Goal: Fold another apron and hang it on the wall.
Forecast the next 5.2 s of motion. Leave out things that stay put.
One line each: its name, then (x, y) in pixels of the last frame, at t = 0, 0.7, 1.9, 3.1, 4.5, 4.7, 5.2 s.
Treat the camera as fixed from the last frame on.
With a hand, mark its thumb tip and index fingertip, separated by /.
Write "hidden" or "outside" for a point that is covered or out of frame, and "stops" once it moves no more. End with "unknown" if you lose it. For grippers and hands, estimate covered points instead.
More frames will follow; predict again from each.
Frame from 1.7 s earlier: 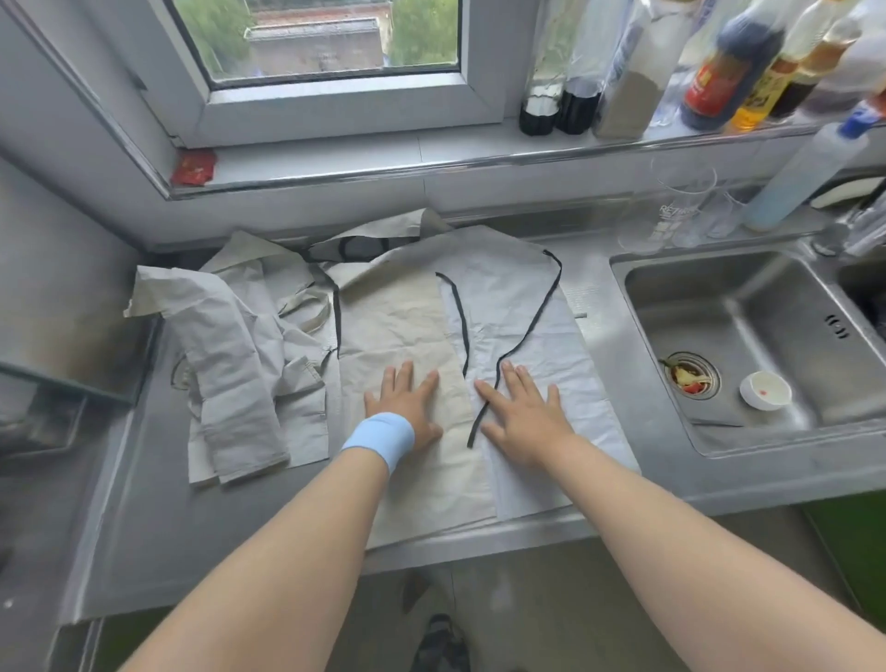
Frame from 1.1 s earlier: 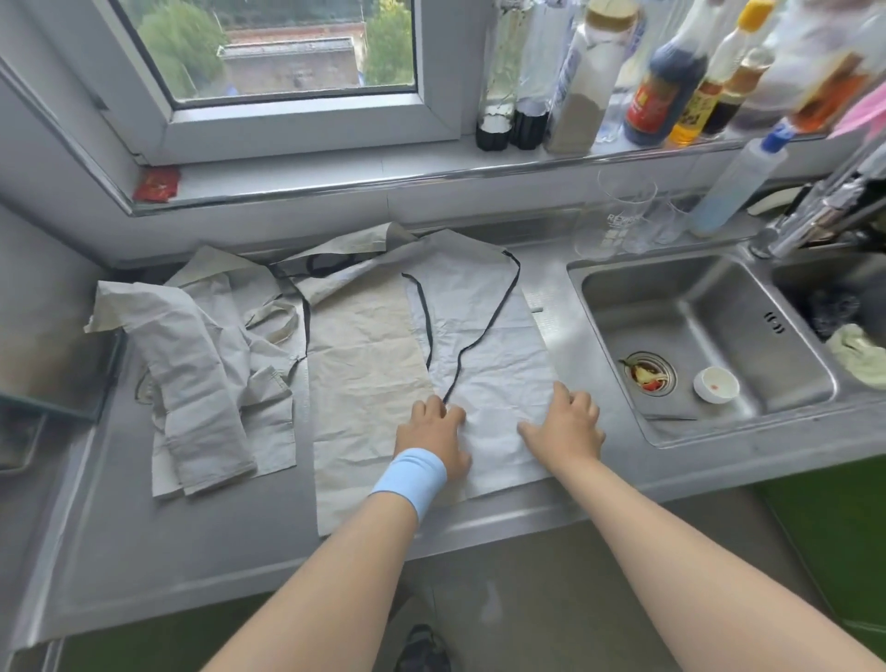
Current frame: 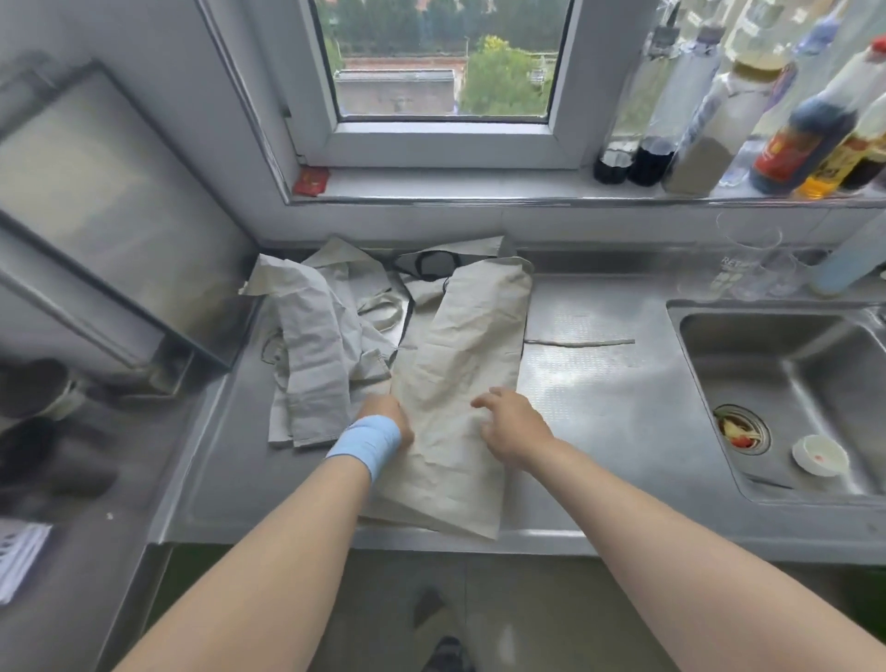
beige apron with black straps: (450, 388) (487, 421) (479, 361) (485, 359) (482, 379) (483, 382) (490, 396)
left hand: (402, 430)/(396, 419) (452, 440)/(457, 444) (436, 247)/(437, 245) (511, 274)/(511, 282) (449, 371)/(459, 333) (443, 351)/(453, 332) (475, 428)/(476, 421)
right hand: (488, 421)/(474, 400) (521, 420)/(509, 398) (526, 280)/(525, 286) (515, 291)/(524, 293) (487, 343)/(487, 306) (497, 343)/(490, 313) (504, 449)/(500, 398)

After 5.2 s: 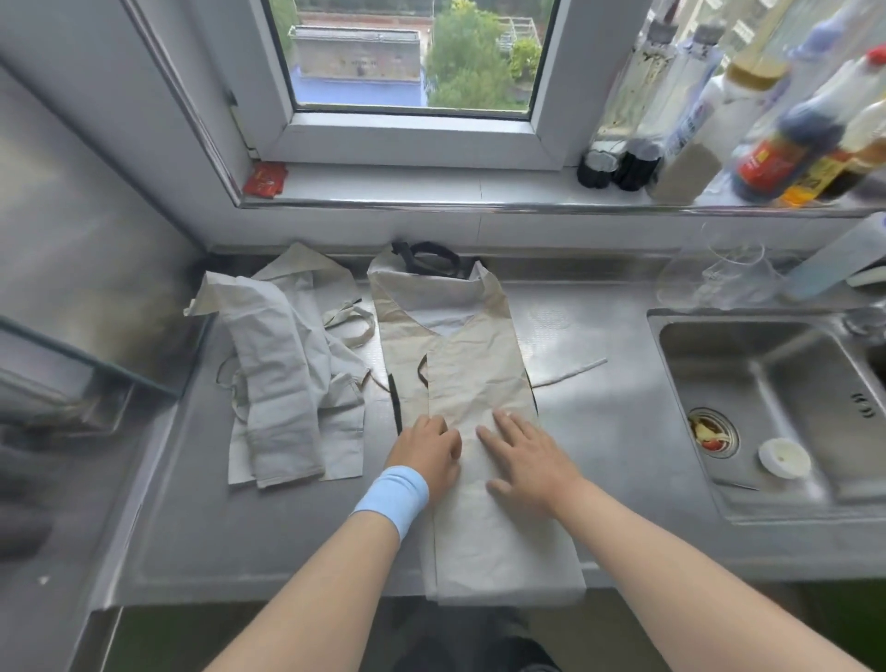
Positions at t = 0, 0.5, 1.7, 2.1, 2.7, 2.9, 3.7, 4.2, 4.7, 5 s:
beige apron with black straps: (471, 423) (477, 441) (479, 412) (475, 405) (476, 390) stops
left hand: (456, 458)/(456, 449) (511, 601)/(490, 558) (456, 420)/(458, 394) (443, 464)/(456, 403) (420, 350)/(430, 349) (429, 334)/(443, 311) (433, 335)/(437, 306) (421, 318)/(418, 295) (462, 419)/(457, 409) (479, 497)/(467, 465)
right hand: (487, 479)/(481, 422) (542, 607)/(521, 545) (533, 385)/(532, 359) (551, 408)/(516, 385) (537, 350)/(520, 354) (529, 335)/(528, 345) (518, 302)/(504, 284) (481, 318)/(477, 302) (503, 430)/(514, 426) (518, 498)/(510, 459)

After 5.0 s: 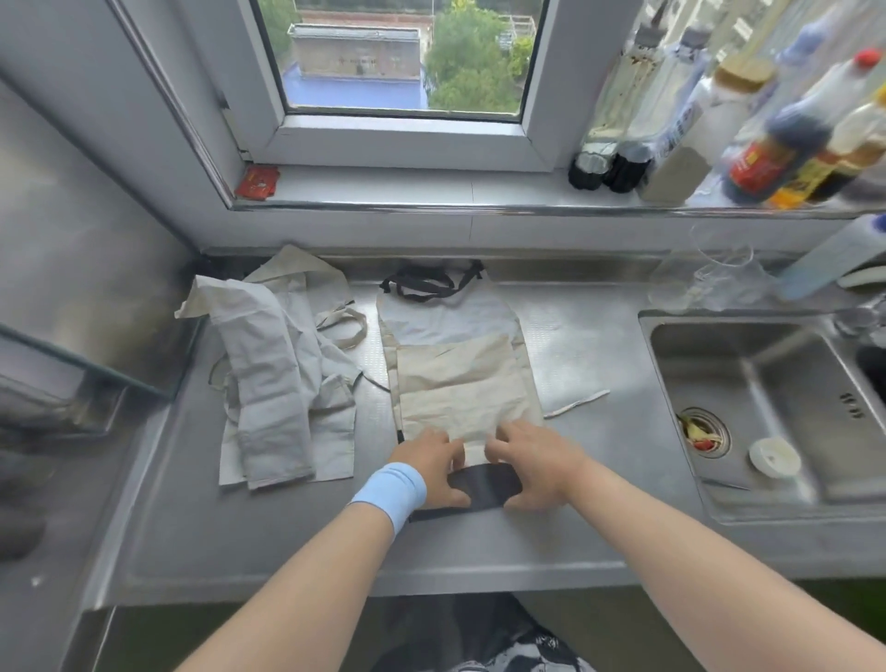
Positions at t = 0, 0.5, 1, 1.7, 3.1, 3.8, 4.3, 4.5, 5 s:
beige apron with black straps: (461, 395) (478, 398) (502, 488) (474, 429) (463, 427) stops
left hand: (468, 500)/(457, 468) (435, 489)/(458, 469) (452, 498)/(449, 492) (420, 388)/(415, 375) (441, 507)/(439, 457) (409, 416)/(393, 398) (453, 434)/(448, 412) (429, 435)/(423, 400) (426, 445)/(434, 425)
right hand: (507, 501)/(500, 462) (518, 473)/(527, 466) (565, 486)/(570, 477) (491, 373)/(498, 365) (510, 465)/(496, 451) (505, 404)/(517, 410) (471, 424)/(467, 397) (476, 428)/(466, 389) (478, 449)/(482, 433)

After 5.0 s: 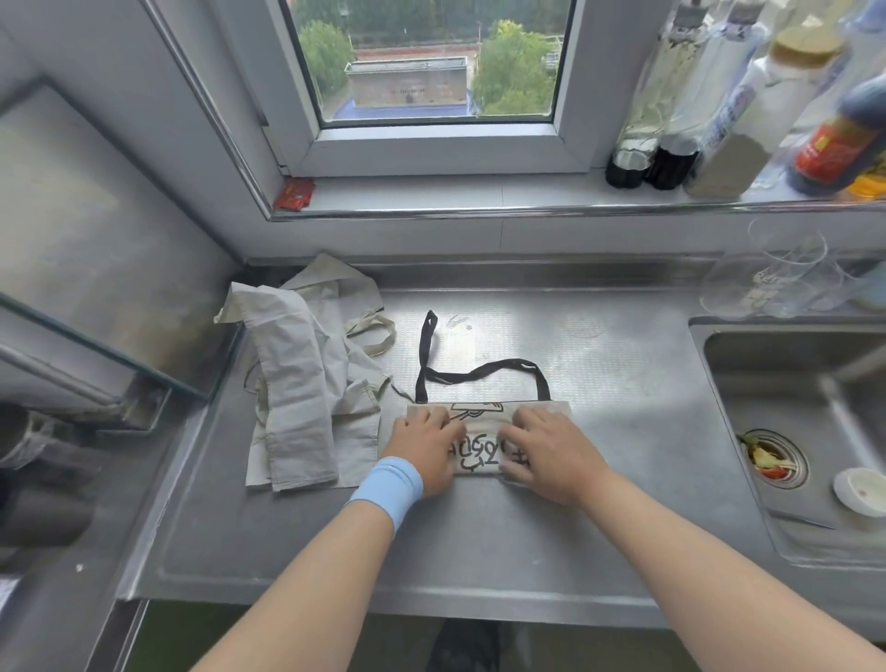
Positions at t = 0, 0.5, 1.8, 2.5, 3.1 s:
beige apron with black straps: (482, 438) (478, 421) (481, 417) (480, 408) (484, 401)
left hand: (449, 455)/(458, 434) (442, 425)/(438, 423) (451, 434)/(460, 398) (453, 402)/(449, 402) (460, 429)/(484, 397)
right hand: (503, 461)/(509, 445) (513, 417)/(521, 419) (504, 431)/(498, 407) (506, 396)/(513, 394) (503, 412)/(486, 382)

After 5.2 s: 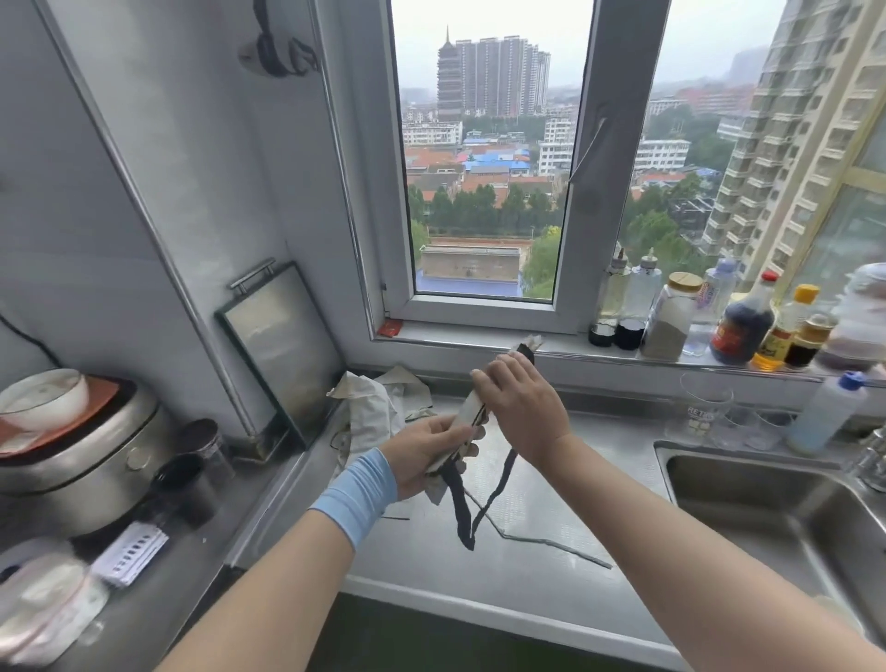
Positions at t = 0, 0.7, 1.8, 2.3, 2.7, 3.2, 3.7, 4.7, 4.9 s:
beige apron with black straps: (473, 413) (332, 395) (335, 356) (337, 338) (320, 315) (303, 314) (329, 390) (396, 460) (426, 496)
left hand: (477, 431)/(482, 434) (340, 392)/(343, 377) (345, 381)/(356, 374) (355, 351)/(356, 323) (340, 315)/(342, 328) (305, 320)/(330, 322) (335, 420)/(330, 412) (376, 485)/(396, 462) (402, 501)/(427, 491)
right hand: (496, 383)/(481, 370) (352, 376)/(346, 381) (348, 355)/(340, 347) (326, 311)/(336, 312) (335, 362)/(360, 328) (365, 372)/(366, 390) (339, 335)/(339, 352) (425, 446)/(411, 472) (440, 492)/(440, 506)

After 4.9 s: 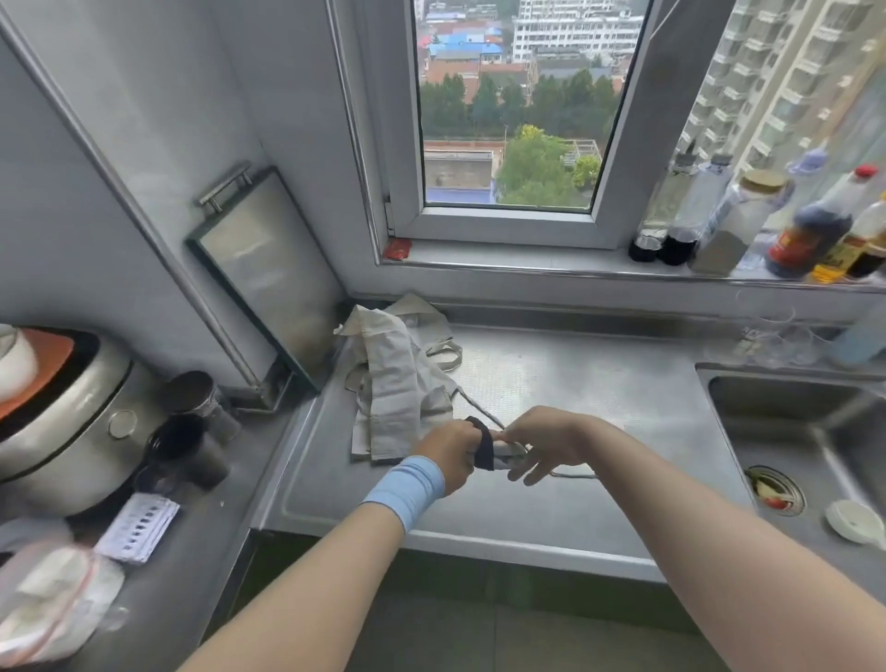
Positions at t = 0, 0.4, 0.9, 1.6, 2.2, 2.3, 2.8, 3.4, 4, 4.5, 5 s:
beige apron with black straps: (489, 449) (505, 479) (499, 474) (496, 477) (497, 477) (496, 477) (498, 477) (496, 481) (498, 473) (490, 394) (380, 266)
left hand: (464, 457)/(489, 442) (483, 484)/(507, 476) (487, 482)/(493, 493) (482, 470)/(495, 454) (492, 475)/(494, 480) (490, 473)/(492, 474) (490, 473)/(493, 468) (494, 469)/(493, 466) (494, 454)/(483, 454) (479, 397)/(480, 363) (365, 263)/(375, 247)
right hand: (506, 444)/(504, 458) (515, 474)/(510, 475) (504, 464)/(500, 462) (500, 467)/(497, 464) (504, 466)/(501, 465) (508, 471)/(500, 468) (496, 468)/(509, 450) (499, 473)/(488, 464) (510, 453)/(506, 457) (476, 348)/(477, 359) (373, 204)/(380, 223)

